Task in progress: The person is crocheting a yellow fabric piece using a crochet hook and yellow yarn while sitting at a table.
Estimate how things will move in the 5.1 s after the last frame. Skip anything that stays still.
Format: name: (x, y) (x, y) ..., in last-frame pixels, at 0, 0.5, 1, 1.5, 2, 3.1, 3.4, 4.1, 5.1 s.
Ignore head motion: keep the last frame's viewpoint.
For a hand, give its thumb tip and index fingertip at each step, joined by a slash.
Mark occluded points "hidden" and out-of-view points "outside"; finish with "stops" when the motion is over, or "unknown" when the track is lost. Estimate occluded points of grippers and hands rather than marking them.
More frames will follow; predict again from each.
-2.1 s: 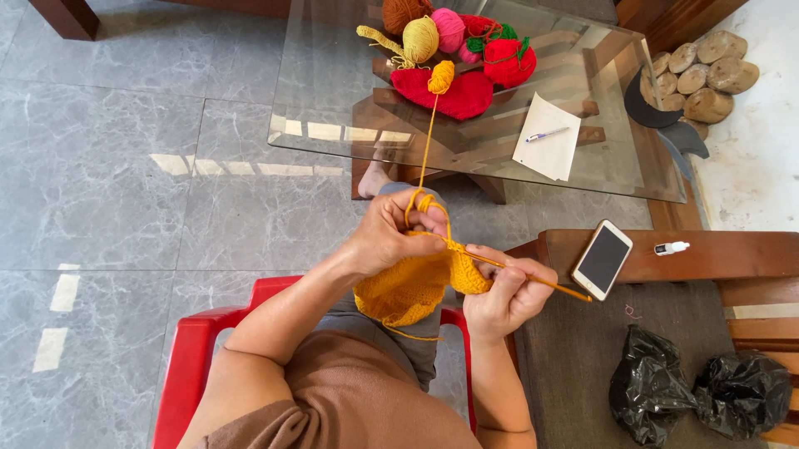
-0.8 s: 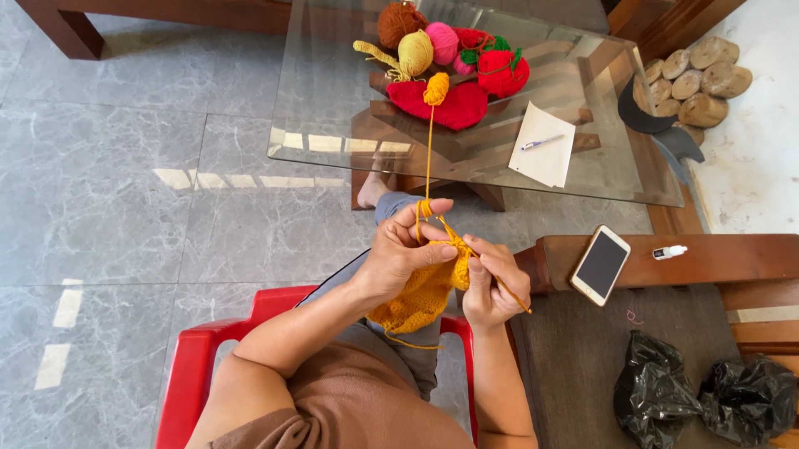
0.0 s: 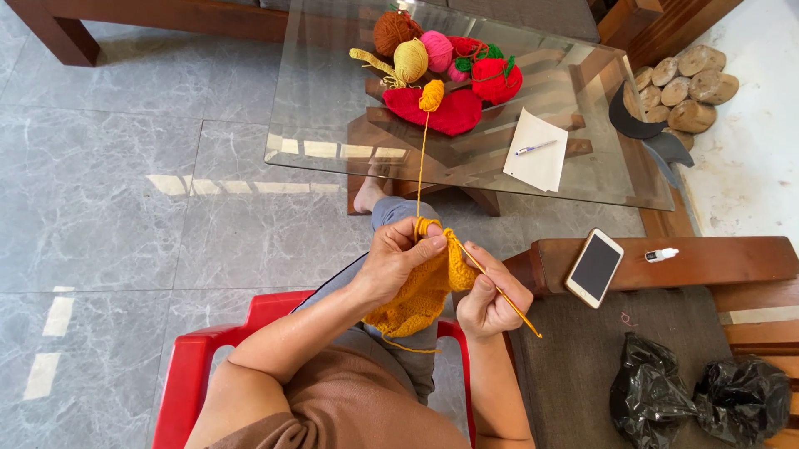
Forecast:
yellow crocheted fabric piece: (418, 297) (419, 296) (417, 296) (420, 287) (412, 298) (410, 303) (402, 316) (404, 317) (417, 303)
orange crochet hook: (497, 288) (505, 276) (488, 272) (503, 263) (504, 271) (496, 289) (470, 277) (463, 282) (486, 285)
left hand: (448, 239)/(442, 235) (445, 240)/(441, 236) (451, 251)/(446, 223) (417, 218)/(415, 232) (443, 272)/(434, 179) (443, 274)/(446, 200) (452, 271)/(426, 196) (449, 275)/(427, 195) (450, 282)/(452, 211)
right hand: (487, 279)/(489, 271) (499, 273)/(499, 270) (474, 265)/(475, 258) (506, 262)/(497, 259) (481, 265)/(476, 259) (483, 285)/(479, 275) (457, 273)/(460, 264) (450, 285)/(451, 280) (475, 283)/(471, 274)

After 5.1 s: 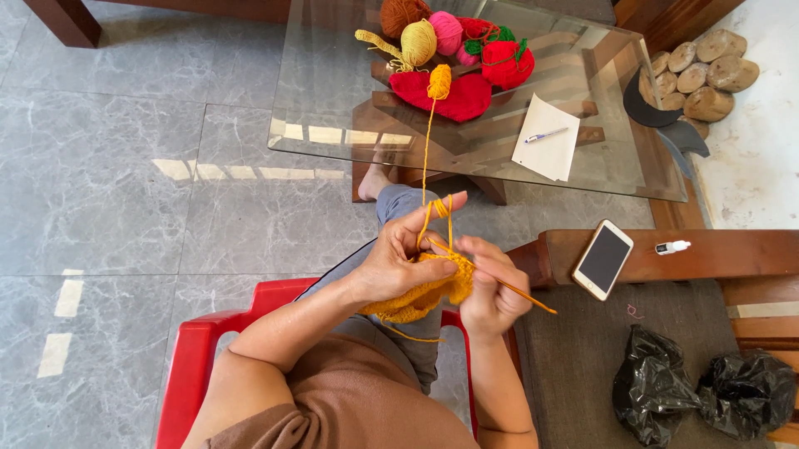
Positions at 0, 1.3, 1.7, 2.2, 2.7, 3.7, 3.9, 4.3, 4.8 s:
yellow crocheted fabric piece: (422, 293) (420, 290) (416, 285) (419, 289) (435, 272) (431, 277) (423, 277) (427, 286) (421, 272)
orange crochet hook: (493, 276) (496, 266) (523, 274) (493, 270) (511, 285) (519, 284) (517, 289) (502, 265) (512, 266)
left hand: (457, 272)/(459, 200) (461, 260)/(462, 196) (442, 254)/(453, 206) (463, 264)/(466, 202) (443, 223)/(426, 233) (455, 248)/(451, 186) (448, 247)/(456, 199) (465, 263)/(466, 202) (412, 223)/(397, 251)
right hand: (483, 273)/(478, 264) (489, 264)/(481, 251) (522, 273)/(508, 265) (479, 260)/(481, 254) (508, 283)/(513, 278) (515, 282)/(512, 271) (512, 288)/(507, 280) (501, 266)/(495, 260) (513, 261)/(503, 259)

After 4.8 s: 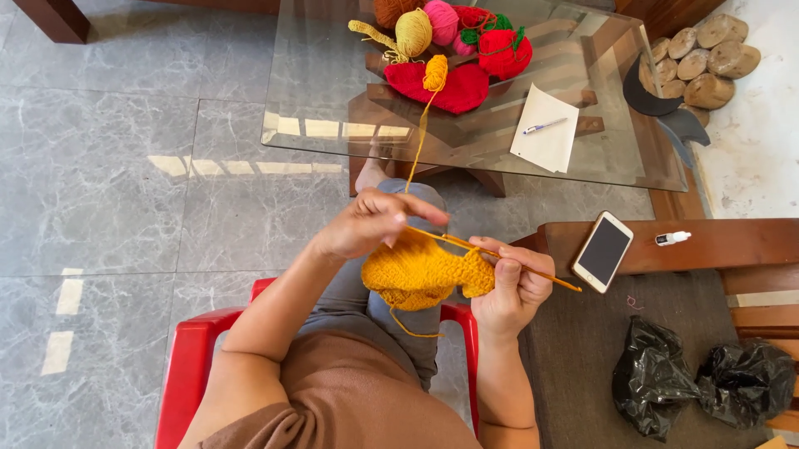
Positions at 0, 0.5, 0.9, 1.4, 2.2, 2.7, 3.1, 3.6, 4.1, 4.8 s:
yellow crocheted fabric piece: (419, 269) (447, 278) (440, 282) (422, 287) (422, 284) (420, 284) (399, 284) (410, 281) (429, 272) (388, 249)
orange crochet hook: (512, 262) (519, 283) (497, 271) (492, 266) (521, 261) (478, 276) (494, 278) (496, 253) (506, 253) (477, 269)
left hand: (409, 219)/(394, 248) (445, 280)/(454, 191) (463, 262)/(446, 183) (467, 268)/(457, 191) (454, 267)/(471, 227) (447, 238)/(457, 220) (449, 237)/(450, 198) (462, 254)/(455, 227) (424, 214)/(412, 226) (466, 258)/(444, 186)
right hand: (513, 257)/(503, 255) (519, 282)/(520, 271) (492, 263)/(494, 259) (482, 261)/(483, 258) (524, 262)/(512, 260) (464, 259)/(465, 256) (482, 272)/(480, 259) (496, 250)/(486, 247) (515, 251)/(503, 253) (467, 259)/(473, 257)

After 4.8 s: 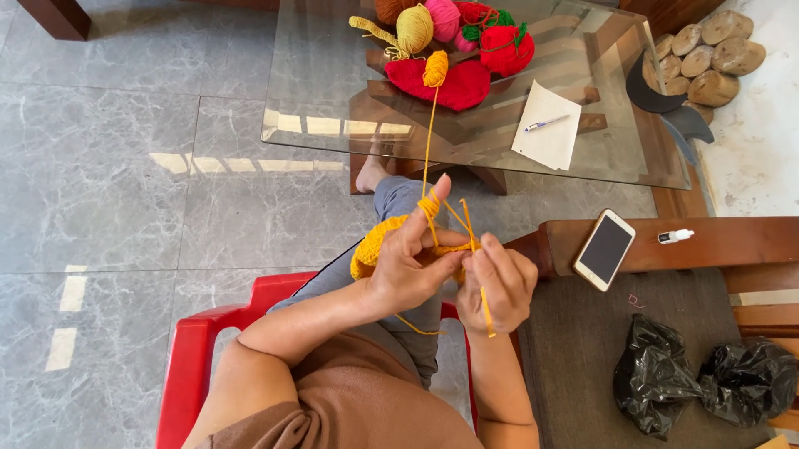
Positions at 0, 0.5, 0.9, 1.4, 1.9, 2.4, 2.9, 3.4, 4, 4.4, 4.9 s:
yellow crocheted fabric piece: (387, 247) (429, 267) (427, 269) (426, 272) (443, 280) (422, 279) (422, 273) (418, 289) (420, 287) (424, 288) (435, 291)
orange crochet hook: (477, 267) (514, 278) (519, 266) (507, 249) (534, 265) (488, 267) (520, 270) (518, 277) (488, 248) (484, 242) (519, 243)
left hand: (467, 256)/(443, 183) (448, 255)/(455, 188) (449, 249)/(457, 202) (435, 211)/(423, 219) (459, 271)/(464, 181) (464, 253)/(458, 178) (442, 243)/(455, 200) (439, 260)/(455, 226) (460, 252)/(457, 212) (426, 209)/(415, 210) (443, 274)/(457, 181)
right hand: (467, 256)/(473, 254) (508, 273)/(505, 267) (523, 269)/(512, 262) (509, 249)/(497, 251) (532, 262)/(520, 257) (470, 255)/(475, 246) (516, 269)/(512, 258) (514, 276)/(508, 269) (485, 245)/(479, 245) (482, 239)/(476, 243) (513, 240)/(501, 241)

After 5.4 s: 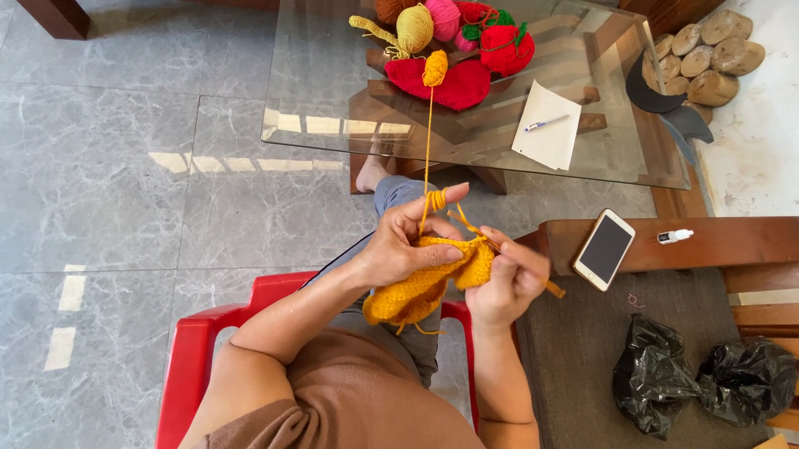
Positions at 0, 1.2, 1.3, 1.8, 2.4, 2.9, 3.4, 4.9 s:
orange crochet hook: (508, 254) (484, 273) (469, 265) (519, 262) (496, 244) (519, 252) (489, 271) (511, 241)
left hand: (460, 259)/(463, 189) (441, 232)/(458, 206) (458, 246)/(455, 189) (441, 238)/(437, 214) (433, 215)/(426, 208) (438, 301)/(478, 203) (462, 256)/(455, 181) (447, 273)/(464, 236)
right hand: (508, 256)/(507, 251) (471, 259)/(474, 253) (459, 258)/(463, 257) (525, 258)/(517, 259) (502, 241)/(495, 244) (526, 251)/(516, 251) (469, 259)/(480, 257) (504, 242)/(502, 243)

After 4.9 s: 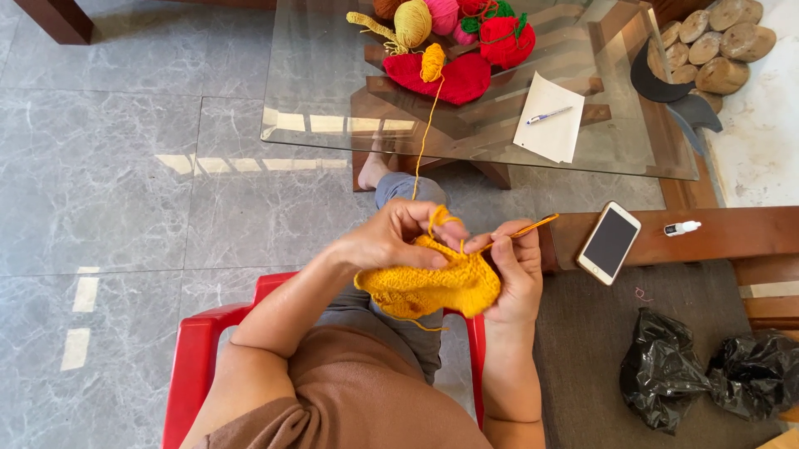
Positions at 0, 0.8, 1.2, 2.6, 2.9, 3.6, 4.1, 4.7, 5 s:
yellow crocheted fabric piece: (431, 284) (446, 302) (432, 289) (409, 283) (409, 284) (423, 287) (430, 285) stops
orange crochet hook: (508, 237) (521, 248) (490, 276) (517, 291) (515, 302) (534, 272) (540, 270) (531, 257) (533, 261)
left hand: (444, 271)/(461, 233) (459, 285)/(482, 214) (473, 250)/(460, 193) (451, 268)/(462, 225) (451, 266)/(459, 222) (461, 265)/(458, 227) (454, 248)/(462, 185) (409, 221)/(439, 231) (453, 264)/(452, 166)
right hand: (502, 238)/(500, 239) (516, 248)/(512, 249) (477, 265)/(491, 271) (506, 288)/(508, 285) (500, 300)/(505, 294) (529, 271)/(529, 270) (548, 274)/(546, 267) (545, 257)/(539, 254) (544, 261)/(537, 257)

